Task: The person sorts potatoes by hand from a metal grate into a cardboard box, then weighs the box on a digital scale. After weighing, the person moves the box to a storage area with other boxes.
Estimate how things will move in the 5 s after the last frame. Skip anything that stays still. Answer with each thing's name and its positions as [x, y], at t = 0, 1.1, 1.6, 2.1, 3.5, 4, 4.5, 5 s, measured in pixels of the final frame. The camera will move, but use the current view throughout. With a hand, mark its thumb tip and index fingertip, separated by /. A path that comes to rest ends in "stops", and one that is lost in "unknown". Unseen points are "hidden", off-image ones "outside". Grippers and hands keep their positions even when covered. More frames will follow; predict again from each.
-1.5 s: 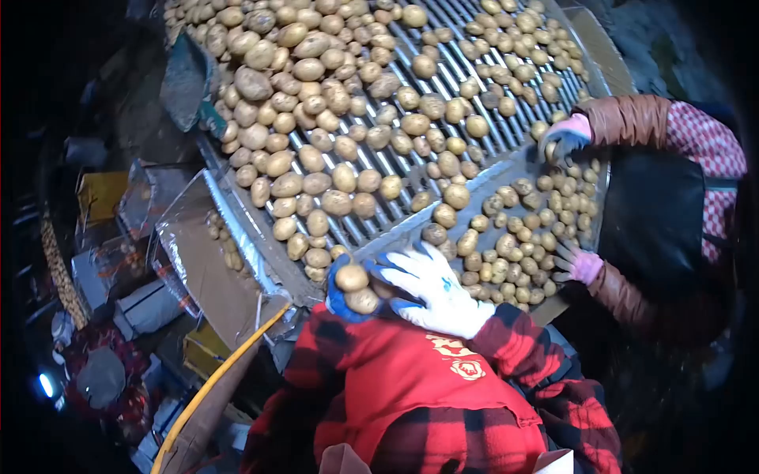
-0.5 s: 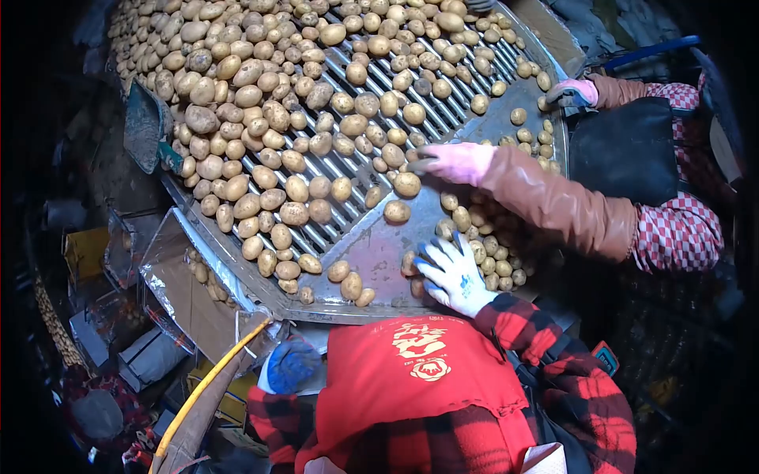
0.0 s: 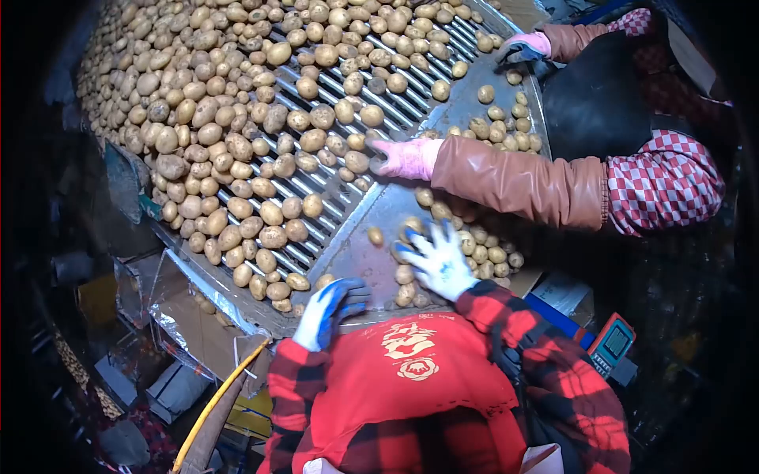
handful of small potatoes: hidden [337, 260] [320, 255] [318, 252] [309, 291] hidden hidden hidden
large oblong potato: hidden hidden hidden hidden [309, 196] [309, 317] [203, 348] [153, 358]
left hand: [338, 286]/[356, 283] [337, 241]/[346, 227] [311, 232]/[327, 235] [320, 235]/[321, 213] [300, 265]/[318, 252] [299, 328]/[324, 323] [246, 389]/[263, 395] [152, 365]/[157, 357]
right hand: [412, 272]/[398, 249] [347, 186]/[342, 180] [296, 156]/[291, 132] [381, 262]/[364, 236] [313, 197]/[306, 176] [320, 325]/[306, 301] [322, 314]/[306, 299] [399, 288]/[392, 273]

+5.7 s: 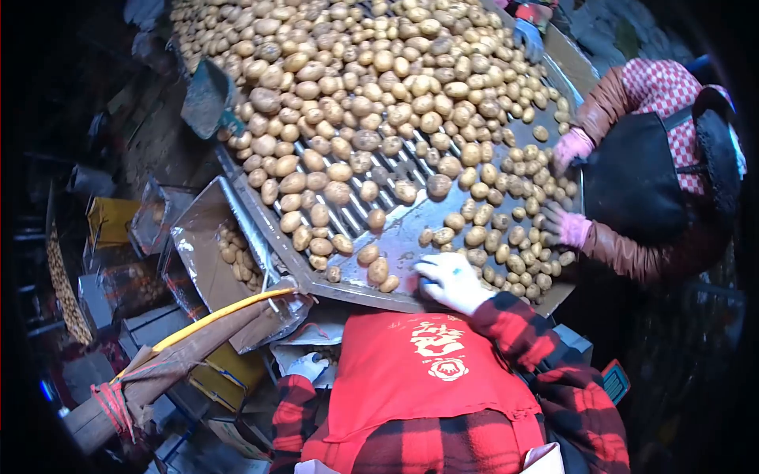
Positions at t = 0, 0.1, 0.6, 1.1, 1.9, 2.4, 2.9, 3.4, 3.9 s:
handful of brownish potatoes: hidden hidden hidden [404, 239] [382, 238] [366, 207] [353, 205] [360, 227] [327, 314]
left hand: [329, 359]/[320, 355] [337, 343]/[331, 338] [418, 242]/[422, 237] [401, 217]/[412, 215] [371, 216]/[399, 217] [355, 182]/[386, 173] [323, 193]/[346, 178] [342, 208]/[361, 194] [319, 315]/[329, 297]
right hand: [425, 286]/[420, 271] [415, 291]/[408, 275] [476, 241]/[471, 220] [440, 206]/[435, 178] [362, 151]/[355, 147] [404, 172]/[397, 144] [380, 145]/[364, 120] [384, 221]/[373, 192] [434, 260]/[430, 240]

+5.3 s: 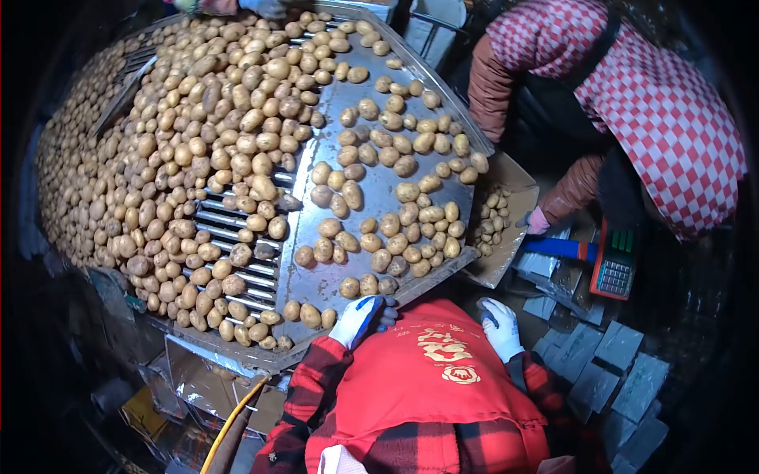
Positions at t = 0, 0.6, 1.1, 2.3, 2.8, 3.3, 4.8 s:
left hand: [379, 298]/[391, 303] [366, 298]/[374, 294] [357, 308]/[359, 300] [264, 173]/[246, 158] [205, 229]/[188, 223] [205, 230]/[185, 222] [211, 244]/[205, 232]
right hand: [484, 319]/[480, 304] [476, 296]/[470, 285] [465, 289]/[458, 277] [249, 147]/[236, 128] [225, 209]/[206, 196] [200, 142]/[196, 135] [251, 212]/[235, 197]

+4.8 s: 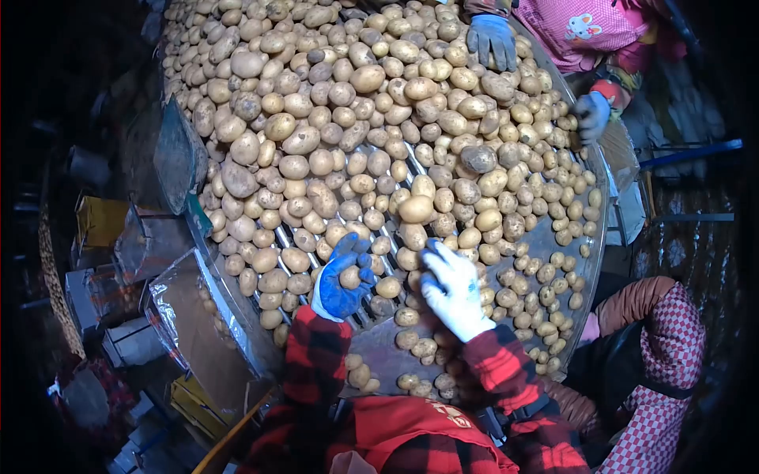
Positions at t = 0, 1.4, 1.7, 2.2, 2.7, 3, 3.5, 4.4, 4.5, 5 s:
handful of yellow potatoes: [351, 276] [354, 277] [352, 277] [343, 274] [350, 278] [354, 288] [354, 283] [344, 283] [346, 285] [390, 307]
left hand: [350, 257]/[349, 232] [343, 265]/[362, 248] [331, 256]/[363, 247] [318, 253]/[344, 250] [329, 254]/[363, 252] [340, 265]/[370, 251] [328, 255]/[365, 243] [310, 252]/[353, 231] [313, 255]/[357, 237] [368, 279]/[407, 272]
right hand: [423, 283]/[423, 254] [347, 173]/[349, 155] [368, 190]/[359, 179] [334, 174]/[324, 148] [345, 170]/[338, 152] [376, 267]/[368, 234] [451, 189]/[458, 160] [522, 256]/[534, 232] [506, 264]/[514, 238] [467, 265]/[475, 241]

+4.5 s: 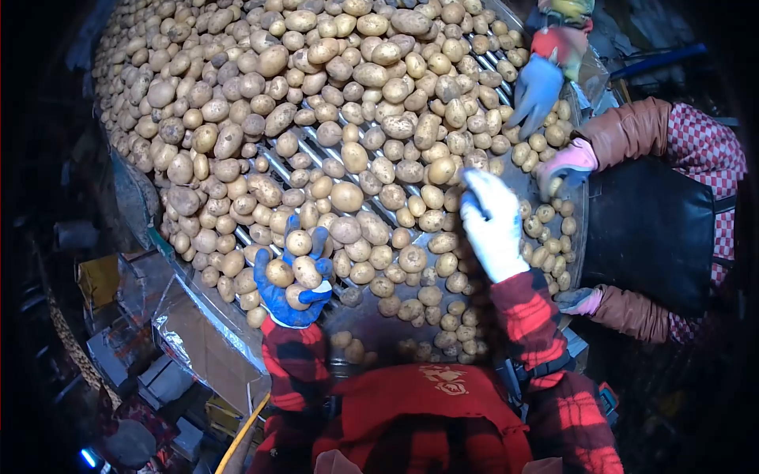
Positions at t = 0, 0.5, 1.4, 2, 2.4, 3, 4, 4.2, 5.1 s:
handful of yellow potatoes: [295, 269] [351, 279] [324, 292] [270, 305] [297, 303] [299, 312] [290, 332] [286, 328] [460, 403]
few small yellow potatoes: hidden hidden hidden hidden hidden hidden hidden [321, 252] [494, 410]
left hand: [257, 249]/[293, 219] [321, 256]/[359, 238] [296, 289]/[312, 267] [286, 314]/[271, 279] [302, 311]/[284, 280] [311, 317]/[306, 291] [311, 341]/[304, 326] [298, 333]/[298, 316] [457, 409]/[468, 391]
right hand: [463, 205]/[465, 174] [423, 216]/[426, 188] [395, 200]/[382, 181] [326, 273]/[310, 256] [456, 223]/[451, 194] [316, 227]/[304, 209] [315, 267]/[302, 248] [322, 278]/[309, 251] [504, 415]/[494, 411]

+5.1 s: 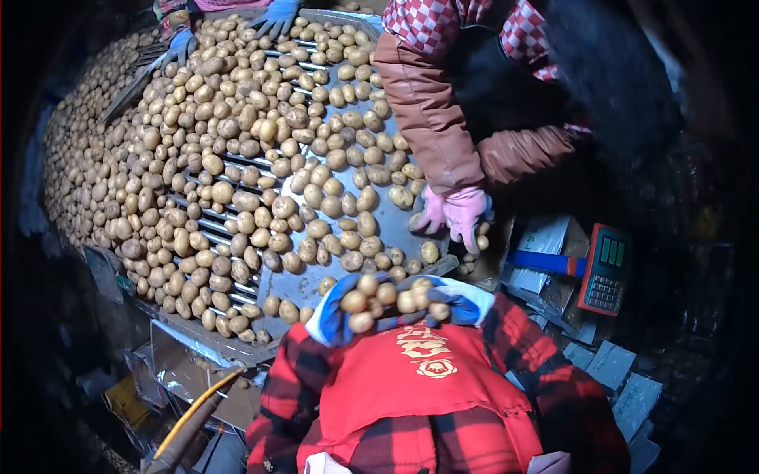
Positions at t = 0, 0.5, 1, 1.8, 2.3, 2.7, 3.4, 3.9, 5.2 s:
handful of yellow potatoes: [366, 302] [484, 265] hidden hidden hidden hidden hidden hidden hidden
few small yellow potatoes: [421, 300] [494, 267] hidden hidden hidden hidden hidden hidden hidden
left hand: [363, 307]/[371, 287] [482, 260]/[483, 252] [420, 313]/[423, 299] [351, 273]/[355, 262] [301, 230]/[297, 215] [287, 248]/[280, 232] [248, 257]/[229, 244] [258, 254]/[232, 243] [234, 135]/[225, 124]
right hand: [427, 297]/[421, 300] [511, 242]/[506, 236] [467, 304]/[463, 294] [411, 285]/[407, 265] [386, 282]/[377, 260] [334, 261]/[319, 241] [243, 135]/[236, 109] [214, 231]/[200, 212] [245, 146]/[239, 120]

